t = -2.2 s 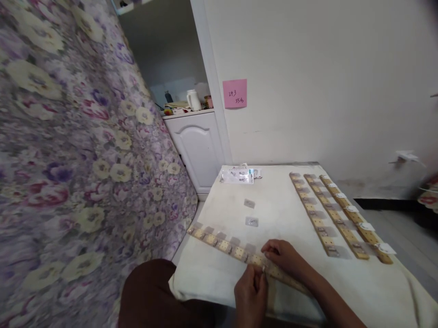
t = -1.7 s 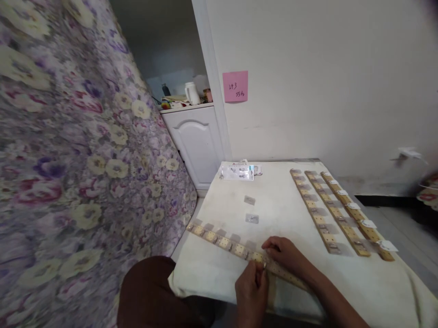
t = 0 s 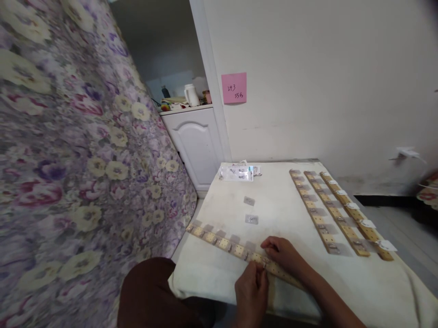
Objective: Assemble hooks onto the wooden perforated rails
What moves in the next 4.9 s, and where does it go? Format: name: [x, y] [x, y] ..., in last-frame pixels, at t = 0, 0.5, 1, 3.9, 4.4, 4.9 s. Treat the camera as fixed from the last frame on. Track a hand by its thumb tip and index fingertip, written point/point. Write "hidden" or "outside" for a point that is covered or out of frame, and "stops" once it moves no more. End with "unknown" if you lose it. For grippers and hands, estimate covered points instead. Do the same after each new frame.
wooden perforated rail: [244, 253] [244, 253] [244, 253] [231, 232] [237, 237] [237, 237]
clear adhesive hook: [264, 261] [264, 260] [264, 261] [248, 246] stops
clear adhesive hook: [252, 219] [252, 219] [252, 219] [252, 219] [250, 220] [249, 228]
right hand: [270, 251]/[263, 250] [270, 252]/[263, 250] [268, 257]/[263, 251] [259, 259]/[260, 255] [256, 220]/[255, 219] [260, 231]/[255, 235]

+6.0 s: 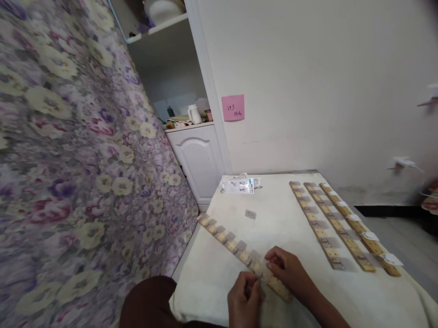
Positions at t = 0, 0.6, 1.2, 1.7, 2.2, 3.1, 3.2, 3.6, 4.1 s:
right hand: [270, 265]/[267, 263] [274, 265]/[271, 264] [276, 266]/[272, 263] [273, 269]/[272, 263] [272, 272]/[272, 262] [271, 274]/[270, 263] [272, 274]/[270, 263] [271, 274]/[268, 262] [274, 263]/[273, 263]

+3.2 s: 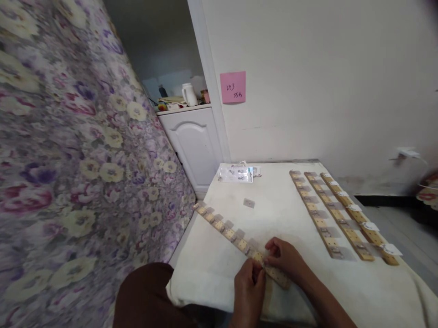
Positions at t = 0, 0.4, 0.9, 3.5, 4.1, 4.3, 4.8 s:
clear adhesive hook: [248, 202] [248, 202] [248, 202] [262, 239] [259, 256] [263, 264] [268, 263]
left hand: [261, 271]/[262, 276] [261, 271]/[262, 278] [258, 271]/[258, 275] [242, 261]/[245, 264] [248, 254]/[251, 254] [251, 252]/[257, 259] [267, 267]/[260, 268]
right hand: [268, 262]/[268, 251] [268, 262]/[265, 251] [272, 252]/[270, 251] [280, 248]/[269, 245] [270, 260]/[272, 257] [273, 274]/[275, 267] [266, 269]/[266, 267]

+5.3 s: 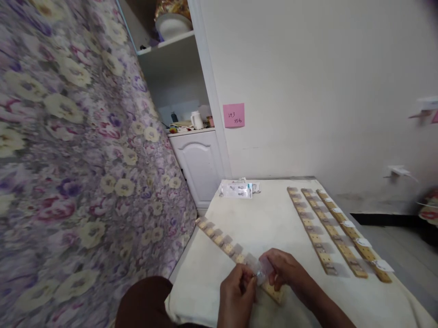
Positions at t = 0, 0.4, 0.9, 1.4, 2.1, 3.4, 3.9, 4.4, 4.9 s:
clear adhesive hook: [261, 272] [274, 288] [279, 289] [280, 291] stops
left hand: [255, 278]/[254, 284] [274, 300]/[270, 308] [275, 301]/[278, 306] [274, 301]/[277, 306] [274, 302]/[276, 306] [275, 298]/[278, 304] [273, 303]/[274, 310] [269, 309]/[271, 315] [215, 265]/[217, 272]
right hand: [266, 257]/[263, 265] [273, 278]/[276, 278] [279, 280]/[282, 281] [282, 282]/[283, 282] [284, 283]/[282, 282] [284, 291]/[281, 280] [280, 286]/[281, 279] [281, 275]/[284, 275] [273, 257]/[274, 263]

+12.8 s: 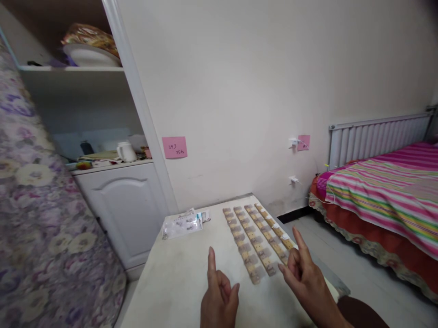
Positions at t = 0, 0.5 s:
left hand: [231, 281]/[208, 253] [241, 302]/[243, 295]
right hand: [284, 263]/[296, 230] [273, 287]/[271, 276]

